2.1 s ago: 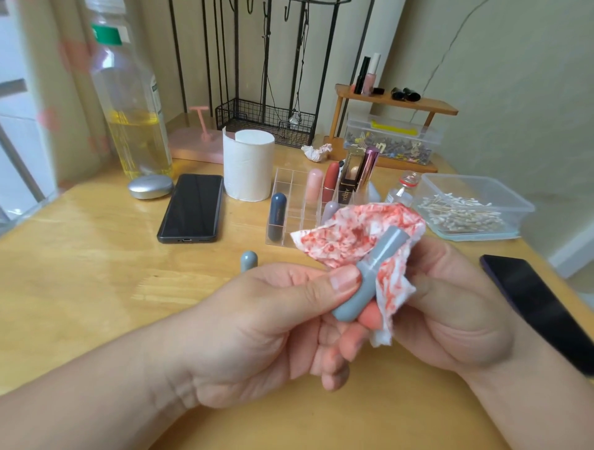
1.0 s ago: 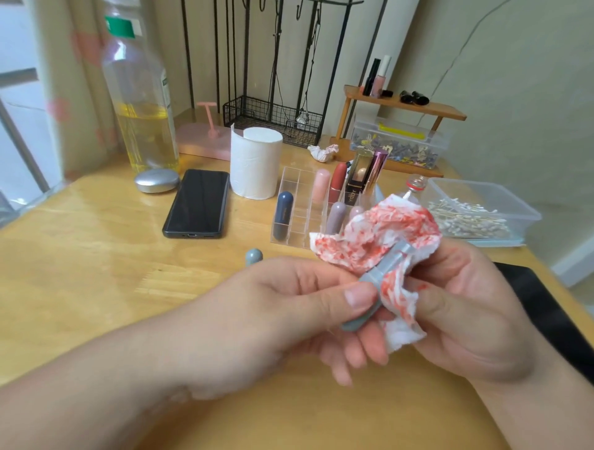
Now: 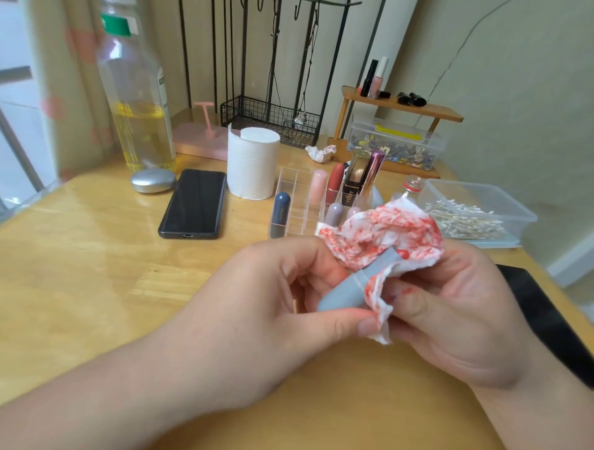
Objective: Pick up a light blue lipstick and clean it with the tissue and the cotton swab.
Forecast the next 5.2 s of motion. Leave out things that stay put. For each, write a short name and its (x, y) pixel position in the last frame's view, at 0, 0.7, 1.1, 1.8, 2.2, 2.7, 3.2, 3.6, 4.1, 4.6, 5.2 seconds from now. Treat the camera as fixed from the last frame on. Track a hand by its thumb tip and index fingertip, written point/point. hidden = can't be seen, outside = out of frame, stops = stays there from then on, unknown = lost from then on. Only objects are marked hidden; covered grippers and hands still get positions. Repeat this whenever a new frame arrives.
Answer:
light blue lipstick: (357, 283) (354, 292) (377, 257) (371, 262) (375, 261) (367, 267) (339, 213) (334, 224) (350, 244) (364, 267) (376, 261)
red-stained white tissue: (382, 243) (387, 245) (373, 254) (374, 249) (377, 262) (378, 258) (412, 258) (372, 256) (384, 240) (376, 259) (392, 247)
left hand: (388, 329)/(352, 300) (383, 315)/(373, 297) (377, 325)/(339, 293) (380, 320)/(376, 311) (387, 347)/(371, 328) (390, 335)/(362, 315) (338, 251)/(350, 252) (358, 259)/(334, 242) (355, 262)/(349, 278) (352, 269)/(366, 309) (375, 299)/(368, 325)
right hand: (398, 287)/(371, 267) (387, 279)/(365, 248) (369, 302)/(354, 272) (379, 273)/(352, 255) (385, 285)/(356, 266) (378, 279)/(350, 259) (429, 247)/(364, 217) (428, 190)/(335, 220) (368, 245)/(344, 219) (379, 277)/(338, 272) (401, 280)/(374, 278)

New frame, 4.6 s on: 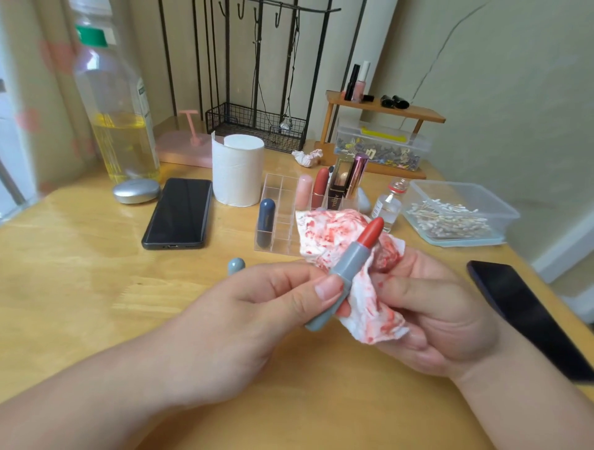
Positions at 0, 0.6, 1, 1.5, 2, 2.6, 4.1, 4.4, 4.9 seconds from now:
light blue lipstick: (345, 273) (355, 267) (370, 290) (373, 290) (364, 287) (363, 271) (342, 285) (290, 201) (247, 185)
red-stained white tissue: (357, 264) (370, 252) (373, 256) (377, 263) (382, 270) (383, 260) (345, 253) (357, 264) (314, 315)
left hand: (333, 275)/(349, 315) (355, 305)/(351, 332) (345, 310)/(371, 345) (372, 321)/(387, 353) (369, 335)/(335, 331) (345, 298)/(350, 336) (364, 338)/(314, 313) (307, 231)/(317, 251) (261, 201)/(262, 200)
right hand: (359, 283)/(321, 278) (379, 285)/(355, 284) unknown

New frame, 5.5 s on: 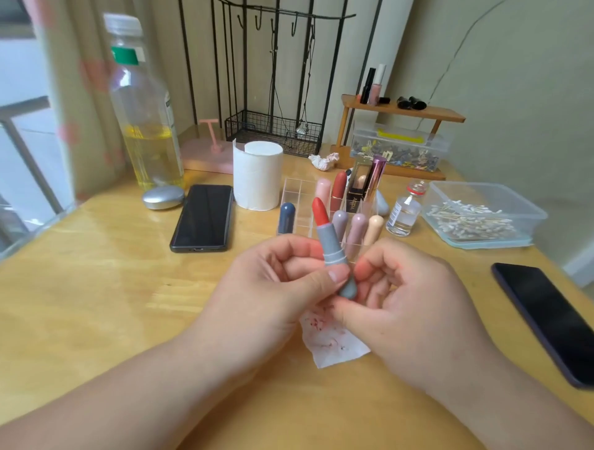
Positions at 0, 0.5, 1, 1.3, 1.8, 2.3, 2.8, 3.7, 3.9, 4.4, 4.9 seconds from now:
light blue lipstick: (333, 251) (318, 255) (312, 249) (315, 254) (311, 245) (319, 257) (321, 263) (320, 254) (319, 250) (334, 247) (336, 247)
light blue lipstick cap: (263, 272) (263, 272) (263, 272) (263, 272) (263, 272) (263, 272) (263, 272) (263, 272) (263, 272) (263, 272) (280, 217)
left hand: (344, 275)/(336, 262) (322, 251)/(338, 256) (327, 232)/(348, 249) (323, 233)/(351, 258) (327, 240)/(337, 244) (329, 240)/(352, 252) (325, 237)/(346, 246) (324, 231)/(342, 237) (318, 237)/(341, 241) (286, 245)/(270, 246) (282, 212)/(280, 207)
right hand: (319, 304)/(358, 291) (317, 291)/(330, 296) (322, 290)/(316, 308) (328, 292)/(322, 325) (317, 287)/(316, 284) (330, 266)/(302, 290) (335, 269)/(302, 285) (338, 256)/(308, 290) (327, 268)/(330, 309) (343, 270)/(339, 286) (347, 265)/(348, 289)

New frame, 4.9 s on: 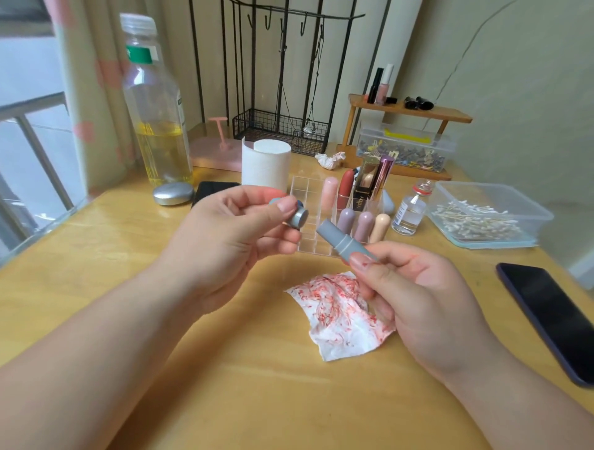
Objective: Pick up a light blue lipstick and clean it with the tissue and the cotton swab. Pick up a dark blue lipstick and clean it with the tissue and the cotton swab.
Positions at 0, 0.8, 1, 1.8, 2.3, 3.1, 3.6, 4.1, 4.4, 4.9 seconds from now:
light blue lipstick: (345, 243) (340, 263) (338, 267) (339, 198) (325, 227) stops
light blue lipstick cap: (292, 212) (318, 233) (319, 234) (354, 179) (331, 210) stops
dark blue lipstick: (288, 215) (288, 215) (288, 215) (288, 215) (288, 215) (281, 213) (306, 255) (304, 239) (287, 250) (281, 257)
dark blue lipstick cap: (293, 207) (293, 207) (293, 207) (293, 207) (293, 207) (295, 195) (342, 235) (382, 252) (378, 272) (361, 281)
left hand: (293, 209)/(290, 204) (331, 232)/(327, 214) (329, 235)/(332, 221) (282, 206)/(285, 222) (284, 215)/(288, 214) (279, 215)/(280, 206) (331, 269)/(330, 269) (307, 253)/(296, 248) (293, 264)/(282, 256) (293, 282)/(273, 250)
right hand: (356, 260)/(357, 283) (349, 267)/(342, 302) (340, 270)/(332, 298) (339, 194)/(351, 184) (318, 222)/(325, 203) (290, 202)/(296, 174) (328, 245)/(341, 225) (399, 266)/(405, 243) (381, 290)/(405, 276) (362, 296)/(386, 274)

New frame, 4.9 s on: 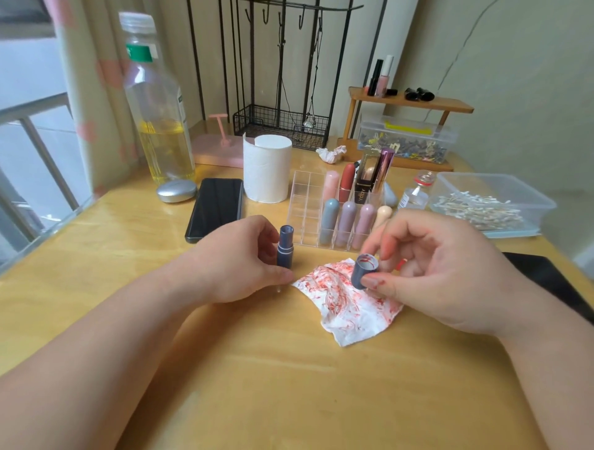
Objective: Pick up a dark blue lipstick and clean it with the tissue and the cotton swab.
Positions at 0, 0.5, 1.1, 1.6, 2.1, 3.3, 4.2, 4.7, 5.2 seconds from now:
red-stained white tissue: (347, 302) (347, 302) (354, 304) (365, 247) (383, 251) (362, 266) (381, 232) (388, 234) (389, 231)
dark blue lipstick: (285, 251) (289, 233) stops
dark blue lipstick cap: (364, 271) (353, 280) (339, 294) (349, 257) (351, 243) (331, 271) (323, 252) (336, 259) (334, 257)
left hand: (297, 275)/(277, 244) (388, 311)/(354, 274) (358, 313)/(329, 306) (362, 282)/(353, 269) (368, 265)/(359, 246) (342, 259)/(345, 285) (355, 233)/(333, 286) (348, 234)/(333, 277) (343, 230)/(344, 285)
right hand: (365, 286)/(388, 264) (351, 285)/(374, 259) (354, 277)/(379, 276) (386, 275)/(373, 234) (414, 230)/(347, 255) (358, 278)/(376, 268) (351, 259)/(350, 231) (363, 258)/(370, 248) (360, 260)/(363, 232)

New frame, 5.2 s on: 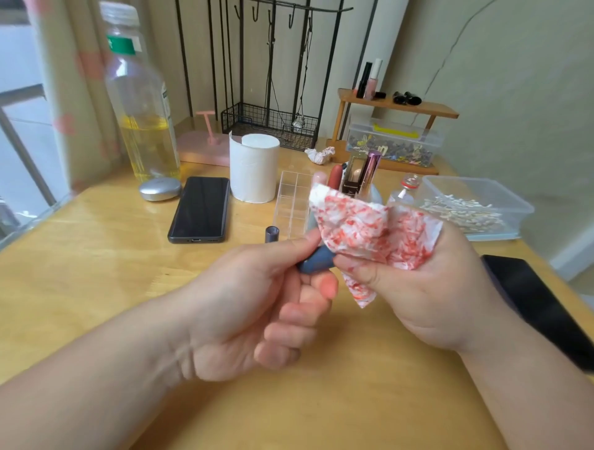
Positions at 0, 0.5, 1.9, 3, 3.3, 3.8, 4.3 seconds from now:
red-stained white tissue: (373, 234) (378, 223) (378, 235) (385, 221) (381, 224) (423, 203) (418, 214)
dark blue lipstick cap: (317, 260) (318, 250) (321, 262) (337, 255) (325, 255) (340, 257) (344, 259)
left hand: (327, 233)/(327, 288) (333, 235)/(311, 285) (330, 229)/(327, 300) (339, 239)/(343, 278) (342, 252)/(340, 277) (348, 285)/(353, 252) (350, 292)/(353, 253)
right hand: (343, 263)/(346, 235) (344, 254)/(340, 212) (350, 261)/(343, 228) (358, 251)/(351, 223) (348, 252)/(339, 223) (409, 206)/(392, 181) (393, 235)/(367, 197)

